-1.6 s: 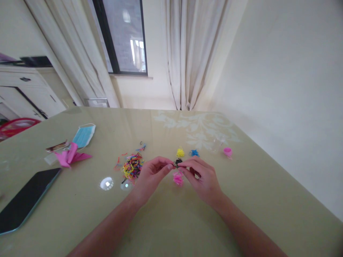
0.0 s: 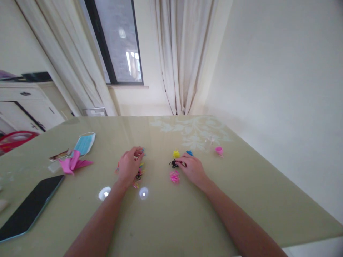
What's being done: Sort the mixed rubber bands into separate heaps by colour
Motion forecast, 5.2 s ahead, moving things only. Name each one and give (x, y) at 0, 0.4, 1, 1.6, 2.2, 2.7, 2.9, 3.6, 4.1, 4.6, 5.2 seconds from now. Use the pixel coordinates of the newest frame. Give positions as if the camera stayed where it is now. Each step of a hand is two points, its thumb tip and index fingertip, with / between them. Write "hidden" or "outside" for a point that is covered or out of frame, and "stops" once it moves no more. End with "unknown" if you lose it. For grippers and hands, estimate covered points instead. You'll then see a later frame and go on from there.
blue rubber band: hidden hidden (174, 164) (190, 152) (190, 153) hidden hidden hidden hidden hidden hidden
red rubber band: hidden (158, 156) (164, 162) hidden hidden hidden hidden hidden hidden hidden hidden
black rubber band: hidden hidden hidden hidden hidden (169, 164) (171, 167) (184, 162) (180, 159) (178, 158) (175, 162)
left hand: (142, 153)/(143, 151) (157, 157)/(156, 157) (162, 162)/(164, 164) (142, 159)/(143, 159) (142, 157)/(145, 156) (164, 163)/(163, 160) (168, 168)/(168, 164) (146, 162)/(147, 161) (145, 160)/(146, 162) (149, 155)/(150, 156) (155, 157)/(156, 155)
right hand: (177, 162)/(174, 163) (171, 166)/(170, 163) (179, 165)/(177, 171) (195, 151)/(191, 156) (191, 153)/(188, 153) (175, 165)/(173, 159) (174, 168)/(170, 168) (186, 159)/(186, 166) (185, 158)/(185, 163) (181, 158)/(181, 158) (176, 160)/(175, 161)

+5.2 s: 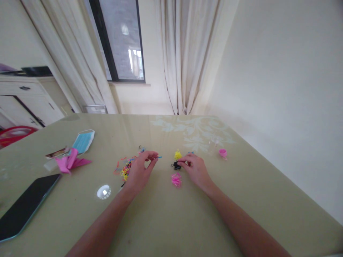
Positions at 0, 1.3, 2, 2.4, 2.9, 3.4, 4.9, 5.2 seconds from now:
blue rubber band: (159, 157) (185, 167) (193, 148) (190, 153) hidden hidden hidden hidden
yellow rubber band: hidden hidden hidden hidden hidden (169, 168) (179, 148) hidden
left hand: (156, 157)/(157, 156) (144, 162)/(145, 160) (141, 161)/(145, 161) (138, 157)/(145, 154) (145, 154)/(149, 154) (168, 168)/(166, 167) (142, 157)/(144, 157) (145, 155)/(147, 157)
right hand: (178, 161)/(176, 162) (187, 166)/(187, 170) (195, 149)/(194, 152) (193, 151)/(191, 153) (195, 148)/(191, 149) (171, 177)/(169, 169) (181, 147)/(179, 151) (183, 148)/(181, 153)

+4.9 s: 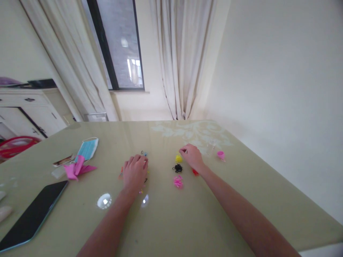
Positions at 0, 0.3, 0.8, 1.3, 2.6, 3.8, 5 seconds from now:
red rubber band: hidden hidden (169, 169) (171, 169) (195, 166) hidden hidden
red rubber band: hidden hidden hidden hidden hidden (173, 173) (188, 163)
left hand: (145, 162)/(147, 162) (147, 160)/(149, 162) (169, 168)/(169, 167) (167, 166)/(169, 166) (144, 163)/(146, 160) (172, 173)/(171, 173) (144, 167)/(143, 167)
right hand: (181, 151)/(179, 154) (184, 152)/(182, 156) (169, 175)/(170, 170) (178, 168)/(174, 169) (196, 165)/(195, 168) (177, 172)/(174, 174) (190, 165)/(190, 165)

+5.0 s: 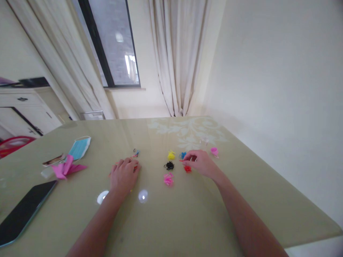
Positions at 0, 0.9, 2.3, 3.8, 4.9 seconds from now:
red rubber band: hidden hidden hidden (164, 169) (189, 163)
left hand: (137, 165)/(137, 165) (138, 156)/(138, 157) (138, 168)/(140, 170) (162, 165)/(162, 165) (140, 165)/(145, 163)
right hand: (183, 162)/(184, 163) (185, 156)/(185, 162) (174, 159)/(175, 168) (168, 169)/(167, 171) (191, 163)/(189, 165)

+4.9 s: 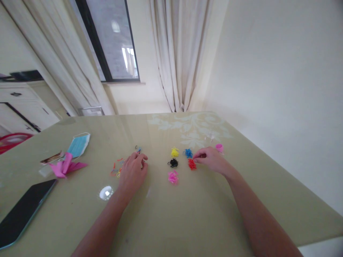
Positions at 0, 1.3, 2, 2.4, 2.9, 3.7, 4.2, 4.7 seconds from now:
red rubber band: hidden (170, 167) (185, 162) (188, 161) (191, 159) hidden hidden hidden
black rubber band: hidden hidden hidden hidden hidden (158, 158) (172, 168) (178, 164)
left hand: (142, 162)/(147, 160) (168, 167)/(167, 163) (142, 165)/(142, 163) (141, 162)/(142, 165) (141, 159)/(143, 160) (154, 158)/(158, 158) (169, 168)/(171, 168) (151, 160)/(154, 157)
right hand: (194, 160)/(193, 161) (171, 168)/(170, 165) (186, 157)/(188, 168) (190, 156)/(191, 166) (193, 157)/(192, 159) (197, 169)/(197, 169) (173, 168)/(172, 169) (180, 162)/(179, 167)

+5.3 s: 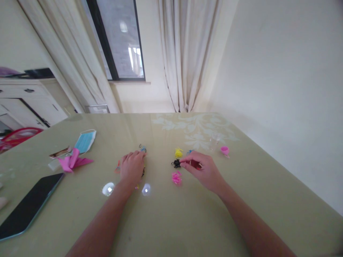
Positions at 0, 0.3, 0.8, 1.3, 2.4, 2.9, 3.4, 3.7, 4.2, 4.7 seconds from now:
red rubber band: hidden hidden (156, 152) (173, 166) (197, 158) (197, 169) hidden hidden hidden hidden
red rubber band: hidden hidden hidden hidden hidden hidden (165, 161) (177, 170) (180, 173) (189, 162)
left hand: (142, 157)/(145, 157) (143, 155)/(147, 154) (155, 152)/(154, 150) (174, 166)/(173, 165) (144, 155)/(144, 158) (146, 151)/(146, 153) (165, 161)/(162, 160) (175, 172)/(175, 171) (176, 172)/(176, 174) (156, 158)/(157, 156)
right hand: (181, 163)/(180, 164) (180, 163)/(177, 165) (181, 162)/(177, 163) (177, 166)/(175, 167) (198, 158)/(198, 160) (199, 171)/(198, 173) (179, 168)/(181, 168) (178, 172)/(177, 169) (183, 166)/(181, 176) (190, 159)/(189, 165)

